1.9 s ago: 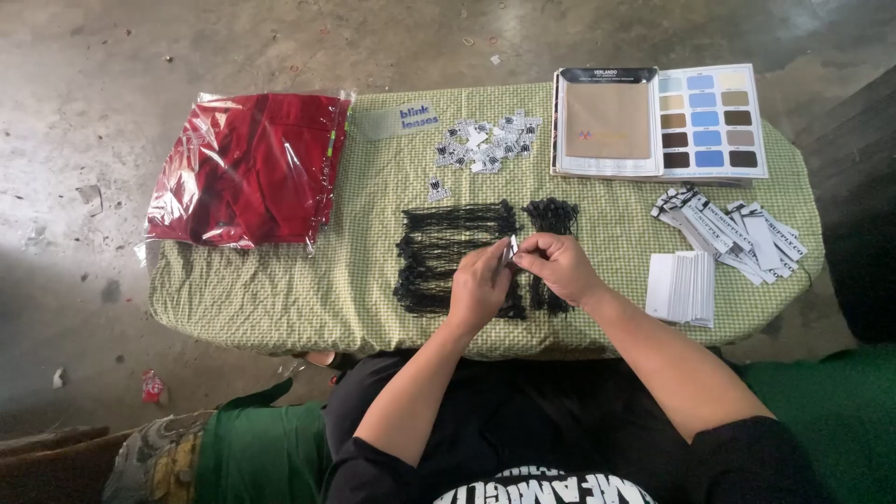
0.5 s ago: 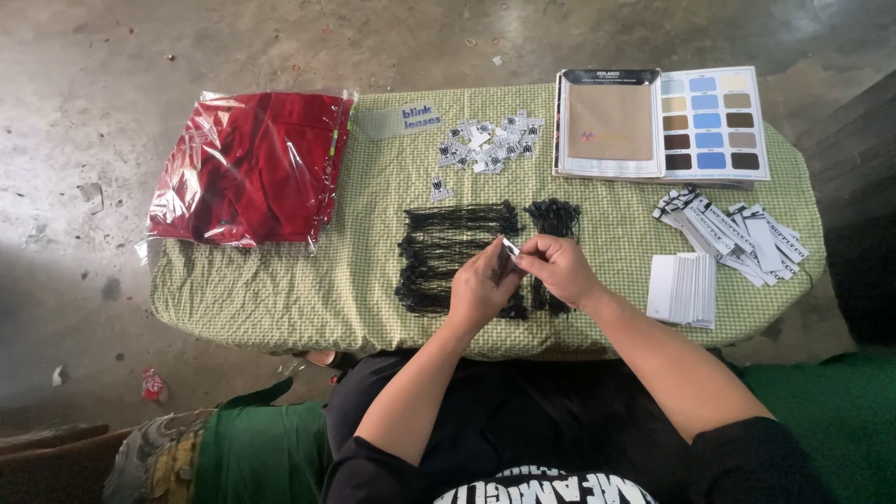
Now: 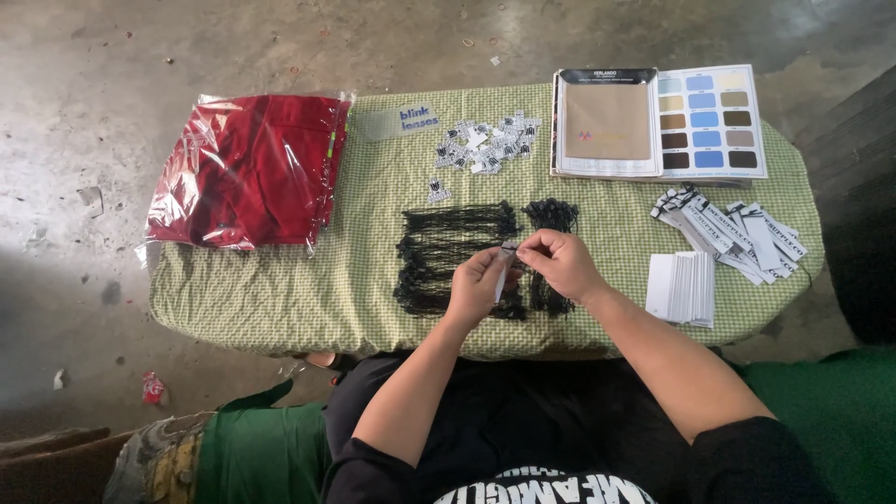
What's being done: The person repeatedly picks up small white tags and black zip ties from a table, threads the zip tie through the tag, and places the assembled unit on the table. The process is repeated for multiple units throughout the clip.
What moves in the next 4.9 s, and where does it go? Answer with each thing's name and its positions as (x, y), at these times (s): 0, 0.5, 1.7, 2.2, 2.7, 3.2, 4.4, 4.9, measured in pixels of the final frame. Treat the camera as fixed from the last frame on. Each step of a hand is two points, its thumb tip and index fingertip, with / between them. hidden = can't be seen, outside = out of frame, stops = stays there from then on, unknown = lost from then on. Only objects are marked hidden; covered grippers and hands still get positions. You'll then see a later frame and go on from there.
white printed hang tag: (503, 273) (502, 274) (500, 277) (507, 265) (503, 276) (507, 256) (659, 225) (667, 233)
black string tie: (511, 248) (513, 248) (511, 259) (514, 258) (507, 252) (496, 234) (647, 213) hidden
left hand: (501, 258)/(512, 251) (499, 254)/(514, 250) (497, 255)/(508, 261) (512, 265)/(512, 262) (503, 255)/(517, 255) (492, 243)/(498, 234) outside (583, 480)/(585, 473)
right hand: (521, 253)/(519, 256) (520, 253)/(519, 256) (513, 266)/(513, 263) (526, 250)/(525, 255) (522, 251)/(514, 244) (511, 261)/(511, 261) (631, 216)/(635, 205) (603, 234)/(606, 222)

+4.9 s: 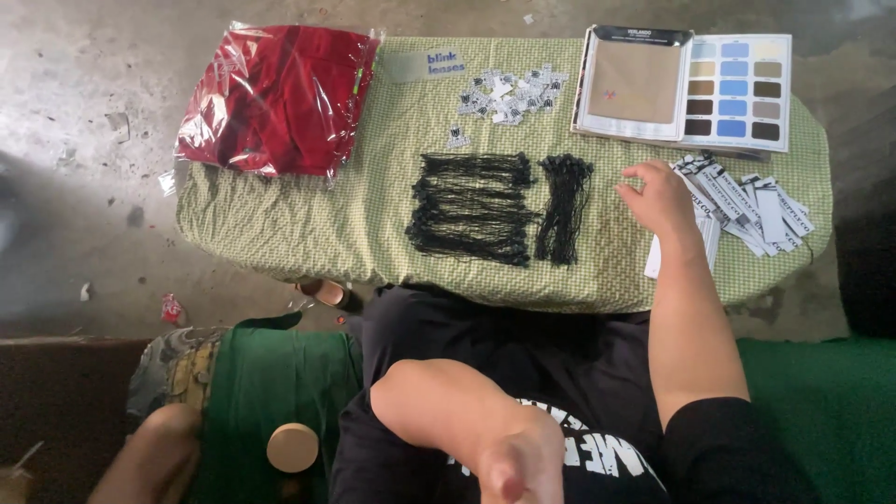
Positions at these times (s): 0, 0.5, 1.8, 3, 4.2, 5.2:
white printed hang tag: hidden hidden (582, 213) (523, 204) (520, 220) (504, 258)
black string tie: hidden hidden hidden (577, 203) (556, 206) (523, 249)
left hand: (568, 421)/(571, 413) (555, 387)/(440, 302) (567, 254)/(558, 249) (527, 206)/(538, 206) (547, 229)/(540, 214) (528, 254)/(521, 249)
right hand: (620, 188)/(624, 177) (613, 196)/(615, 185) (609, 217)/(616, 201) (588, 212)/(581, 201) (567, 207)/(564, 209) (518, 267)/(518, 239)

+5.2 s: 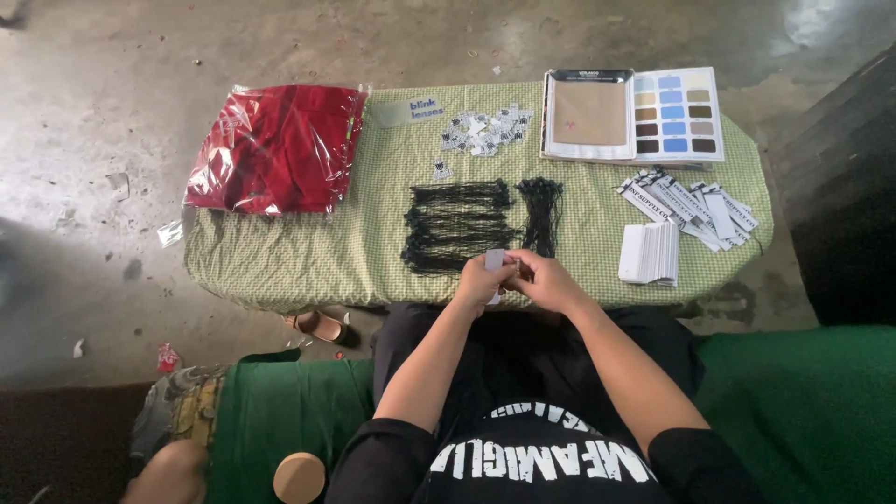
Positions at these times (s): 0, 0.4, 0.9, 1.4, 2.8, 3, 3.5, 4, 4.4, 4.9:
white printed hang tag: (493, 274) (494, 273) (511, 267) (512, 267) (516, 270) (515, 269) (498, 271) (505, 278) stops
black string tie: (510, 265) (520, 269) (516, 255) (517, 254) (520, 260) (530, 258) (549, 241) (514, 257) stops
left hand: (514, 269)/(508, 266) (505, 260)/(507, 255) (511, 263)/(519, 261) (512, 263)/(519, 263) (523, 270)/(529, 263) (519, 268)/(524, 266) (499, 254)/(506, 257) (503, 255)/(513, 262) stops
right hand: (505, 281)/(504, 256) (526, 261)/(525, 262) (525, 255)/(524, 259) (524, 256)/(524, 259) (525, 256)/(522, 254) (539, 245)/(537, 246) (595, 232)/(590, 235) (526, 255)/(528, 228) (519, 261)/(515, 261) (511, 259)/(505, 261)

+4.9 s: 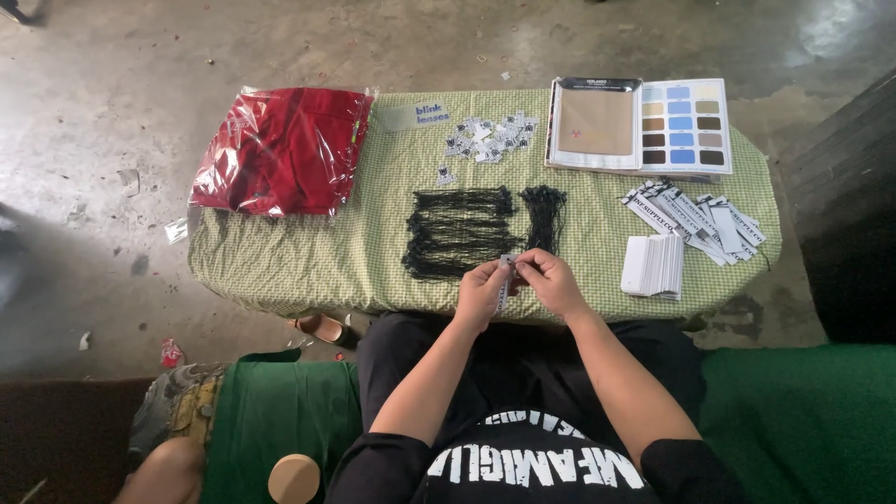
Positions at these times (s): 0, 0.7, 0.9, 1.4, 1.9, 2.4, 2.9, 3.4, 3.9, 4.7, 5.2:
left hand: (506, 265)/(514, 264) (509, 268)/(511, 257) (506, 266)/(513, 259) (505, 263)/(516, 262) (518, 274)/(511, 255) (505, 267)/(516, 261) (503, 266)/(510, 262) (518, 287)/(503, 254) (501, 269)/(514, 263) (517, 279)/(499, 252) (502, 271)/(509, 255)

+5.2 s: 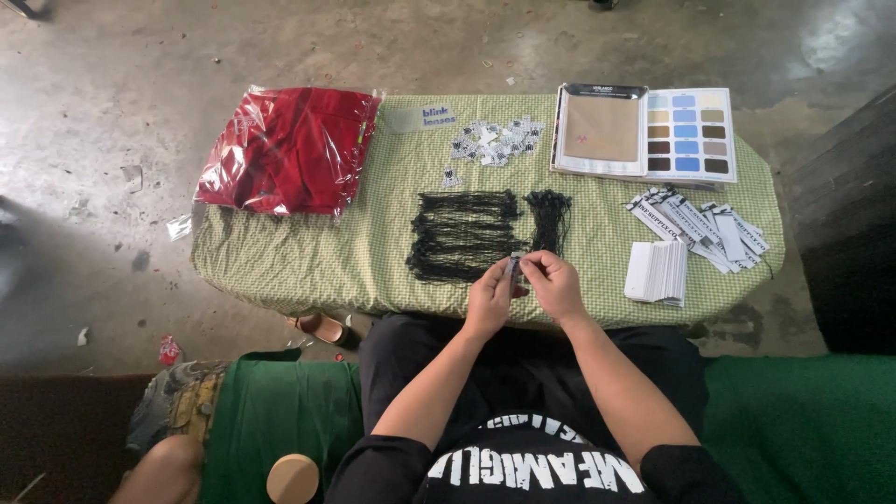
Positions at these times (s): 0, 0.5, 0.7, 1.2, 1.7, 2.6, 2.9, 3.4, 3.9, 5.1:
white printed hang tag: (512, 277) (514, 283) (517, 279) (516, 291) (514, 287) (516, 280) (515, 276) (514, 272) (506, 297) (508, 286)
left hand: (507, 272)/(514, 256) (507, 273)/(520, 260) (515, 275)/(519, 261) (515, 277)/(527, 268) (514, 278)/(525, 262) (514, 272)/(517, 284) (514, 274)/(515, 270) (512, 274)/(526, 276) (510, 271)/(520, 290) (514, 265)/(517, 272)
right hand: (521, 261)/(518, 266) (529, 260)/(526, 265) (528, 262)/(524, 266) (519, 263)/(522, 263) (527, 262)/(525, 262) (527, 263)/(525, 263) (523, 265)/(522, 267) (517, 267)/(520, 266) (511, 287)/(514, 278) (522, 268)/(524, 261)

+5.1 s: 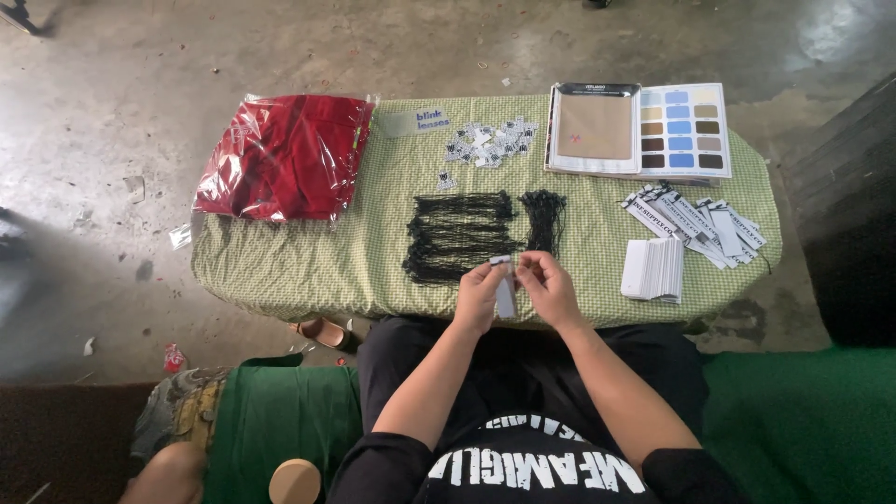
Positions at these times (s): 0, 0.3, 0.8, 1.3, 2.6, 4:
white printed hang tag: (503, 287) (500, 280) (508, 270) (647, 215) stops
black string tie: (500, 262) (492, 259) (500, 249) (631, 198) stops
white printed hang tag: hidden hidden hidden hidden (630, 226) (488, 281)
left hand: (508, 266)/(511, 273) (496, 260)/(502, 257) (500, 263)/(502, 250) (494, 266)/(496, 255) (506, 273)/(510, 264) (496, 268)/(503, 260)
right hand: (517, 269)/(519, 262) (513, 283)/(518, 272) (520, 290)/(527, 285) (662, 223)/(662, 217) (655, 228)/(663, 214) (577, 203)/(578, 206)

